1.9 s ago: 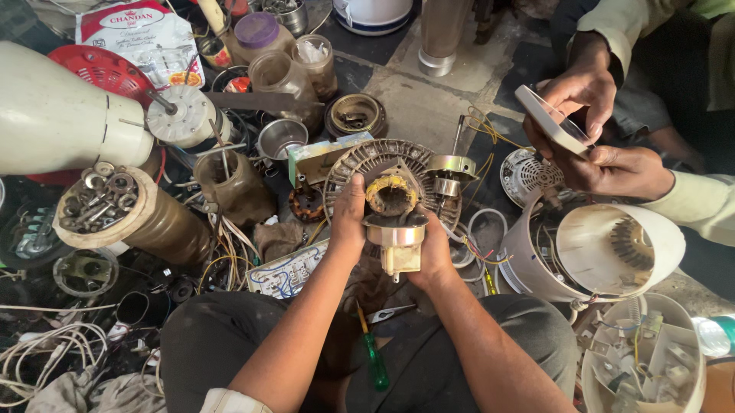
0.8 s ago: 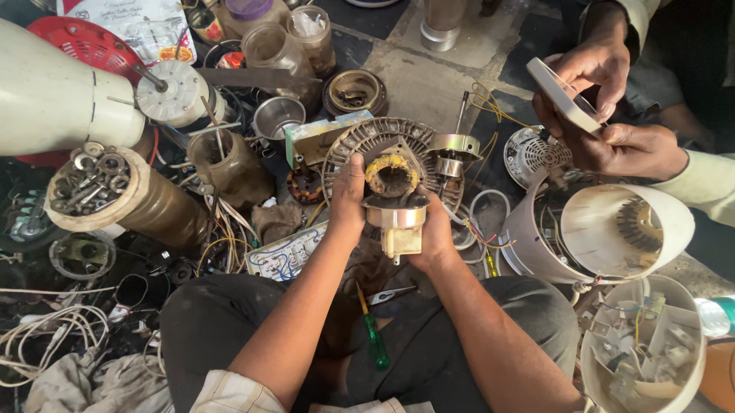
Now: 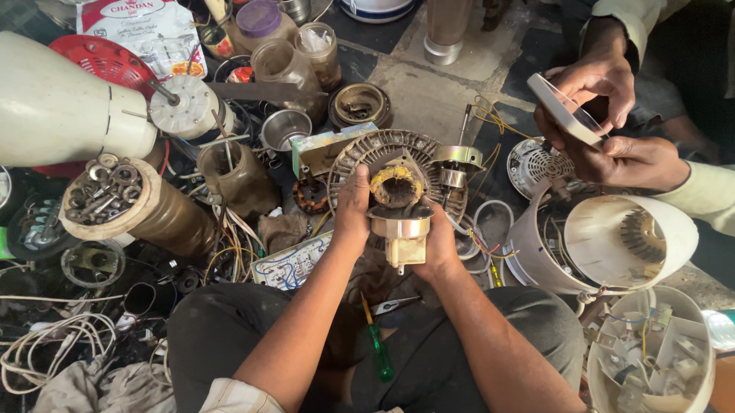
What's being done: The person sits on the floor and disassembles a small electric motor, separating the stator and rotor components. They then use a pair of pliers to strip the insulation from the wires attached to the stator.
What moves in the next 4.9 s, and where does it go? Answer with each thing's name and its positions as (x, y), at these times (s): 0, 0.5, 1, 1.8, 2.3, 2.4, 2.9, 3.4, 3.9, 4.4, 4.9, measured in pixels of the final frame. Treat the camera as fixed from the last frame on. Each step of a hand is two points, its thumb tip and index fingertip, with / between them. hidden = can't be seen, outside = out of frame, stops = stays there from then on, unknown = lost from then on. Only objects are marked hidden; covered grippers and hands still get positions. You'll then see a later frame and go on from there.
motor stator with copper windings and yellow insulation: (397, 184) (390, 189) (359, 209) (375, 201) (375, 202) (375, 203) (316, 216) (289, 210) (286, 212) (296, 215) (293, 210)
metal motor end housing with cream gearbox: (402, 234) (394, 239) (368, 253) (384, 249) (382, 249) (382, 248) (358, 254) (339, 228) (331, 221) (326, 223) (324, 214)
long-nose pliers with teal handles: (397, 305) (397, 305) (397, 305) (397, 305) (397, 305) (397, 305) (397, 305) (413, 296) (427, 288) (456, 378) (343, 266)
left hand: (360, 169)/(384, 169) (353, 178)/(369, 174) (324, 205)/(343, 188) (342, 202)/(349, 185) (341, 201)/(348, 182) (340, 201)/(345, 177) (302, 224)/(304, 204) (268, 216)/(278, 200) (262, 215)/(285, 201) (283, 228)/(293, 206) (278, 223)/(290, 202)
right hand: (425, 198)/(396, 197) (423, 200)/(398, 196) (388, 216)/(381, 190) (414, 207)/(396, 192) (411, 203)/(395, 185) (411, 204)/(394, 186) (471, 204)/(453, 210) (405, 316)/(408, 294) (474, 295)/(488, 285) (517, 314)/(490, 325) (350, 284)/(350, 271)

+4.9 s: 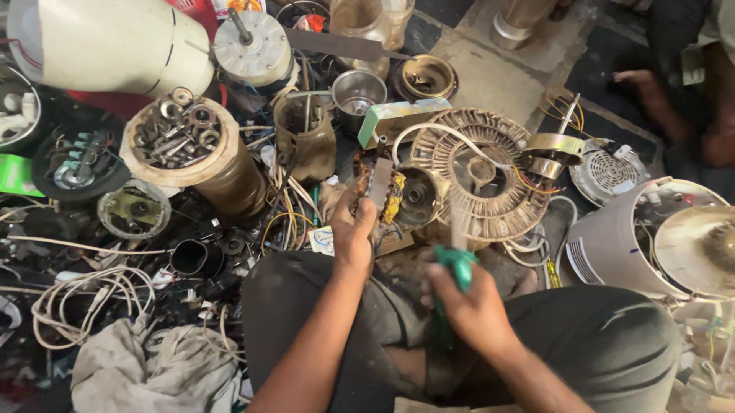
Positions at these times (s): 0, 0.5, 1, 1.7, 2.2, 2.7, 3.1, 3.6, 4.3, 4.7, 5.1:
motor stator with copper windings and yellow insulation: (380, 187) (386, 190) (372, 187) (369, 191) (367, 188) (359, 189) (364, 191) stops
long-nose pliers with teal handles: (457, 255) (511, 284) (459, 262) (449, 283) (503, 310) (430, 269) (423, 263) (412, 277) (433, 255) (414, 278) (409, 277)
left hand: (370, 200)/(371, 179) (373, 209)/(370, 178) (359, 205)/(363, 183) (346, 202)/(353, 202) (342, 201)/(350, 180) (330, 187)/(344, 176) (339, 186)/(354, 170) (341, 185)/(354, 180) (342, 186)/(356, 172) (338, 186)/(353, 178) (338, 182)/(352, 177)
right hand: (439, 273)/(432, 259) (451, 267)/(452, 261) (427, 274)/(434, 273) (431, 287)/(431, 283) (436, 295)/(436, 279) (427, 304)/(430, 292) (430, 295)/(433, 257) (408, 321)/(404, 316) (437, 291)/(447, 247) (419, 320)/(396, 305) (405, 325)/(402, 296)

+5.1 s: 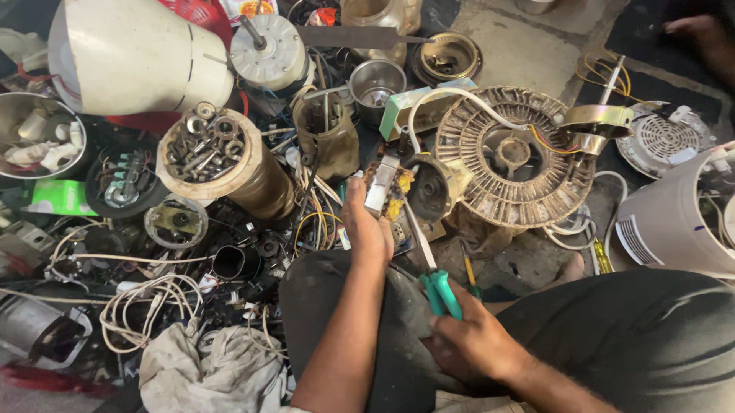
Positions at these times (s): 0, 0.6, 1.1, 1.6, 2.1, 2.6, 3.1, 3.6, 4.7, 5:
motor stator with copper windings and yellow insulation: (382, 186) (385, 188) (390, 189) (385, 187) (391, 187) (384, 183) (392, 185) (394, 185) (383, 192) (367, 183)
metal motor end housing with cream gearbox: (433, 187) (431, 190) (423, 185) (419, 183) (418, 184) (418, 180) (419, 182) (420, 181) (432, 194) (416, 177)
long-nose pliers with teal handles: (434, 273) (440, 274) (455, 260) (452, 272) (452, 271) (443, 282) (458, 275) (480, 256) (482, 236) (524, 273)
left hand: (353, 182)/(367, 175) (357, 183)/(370, 176) (367, 187)/(369, 167) (359, 183)/(367, 166) (371, 186)/(374, 185) (360, 180)/(365, 164) (378, 185)/(381, 189) (380, 185)/(379, 179) (352, 185)/(369, 174) (338, 183)/(354, 176)
right hand: (435, 321)/(430, 291) (447, 316)/(444, 291) (461, 299)/(471, 248) (457, 303)/(464, 252) (451, 308)/(456, 281) (446, 322)/(441, 312) (473, 295)/(463, 307) (494, 292)/(492, 270) (511, 269)/(498, 242) (517, 313)/(509, 289)

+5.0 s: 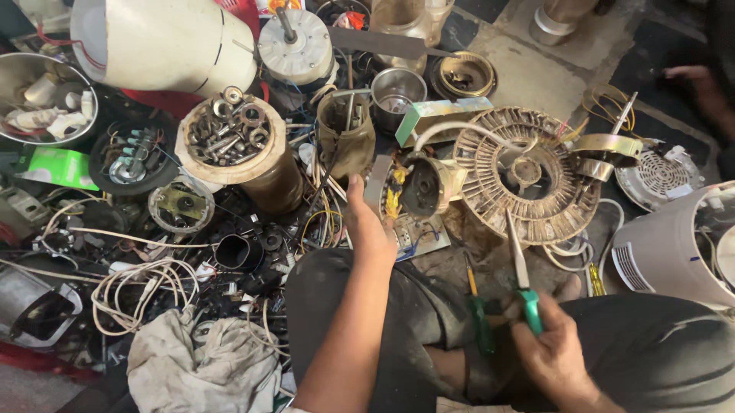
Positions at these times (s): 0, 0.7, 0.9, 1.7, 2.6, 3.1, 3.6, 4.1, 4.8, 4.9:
motor stator with copper windings and yellow insulation: (380, 186) (400, 190) (394, 191) (402, 191) (409, 195) (413, 198) (418, 200) (404, 195) (403, 199) (412, 202)
metal motor end housing with cream gearbox: (430, 185) (437, 189) (436, 191) (441, 193) (446, 196) (445, 198) (448, 200) (451, 201) (450, 202) (455, 206)
long-nose pliers with teal handles: (525, 289) (468, 265) (458, 276) (490, 266) (486, 266) (487, 269) (486, 265) (462, 278) (468, 269) (476, 272)
left hand: (353, 182)/(368, 177) (376, 186)/(384, 170) (367, 186)/(380, 180) (378, 185)/(389, 172) (384, 189)/(393, 172) (393, 193)/(402, 189) (401, 195)/(405, 182) (374, 189)/(385, 183) (380, 192)/(396, 173) (388, 194)/(400, 173)
right hand: (515, 327)/(509, 303) (479, 307)/(477, 290) (475, 325)/(465, 317) (501, 318)/(489, 287) (501, 312)/(494, 277) (501, 314)/(489, 279) (498, 316)/(494, 283) (473, 330)/(461, 314) (481, 323)/(466, 296) (486, 323)/(470, 299)

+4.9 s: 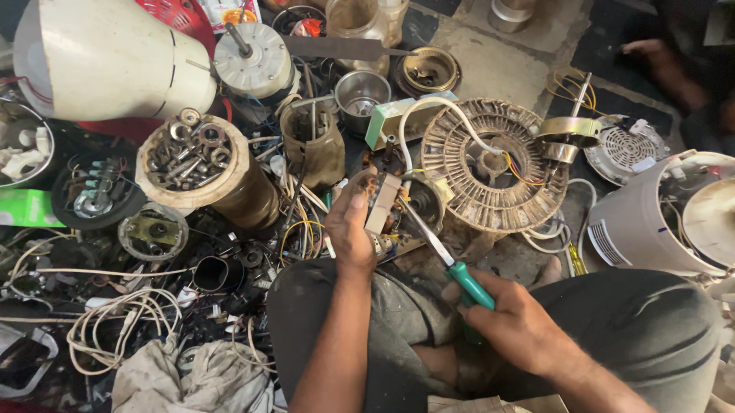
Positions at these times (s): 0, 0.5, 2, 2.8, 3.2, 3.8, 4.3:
long-nose pliers with teal handles: (452, 265) (458, 266) (434, 286) (430, 288) (444, 277) (455, 279) (445, 294)
left hand: (357, 197)/(368, 175) (359, 201)/(369, 175) (345, 207)/(368, 182) (346, 204)/(365, 179) (375, 199)/(377, 178) (364, 200)/(374, 177) (360, 203)/(377, 180)
right hand: (466, 315)/(449, 293) (472, 319)/(460, 306) (452, 342)/(440, 330) (454, 346)/(449, 333) (445, 318)/(443, 296) (469, 326)/(453, 299) (471, 351)/(462, 338)

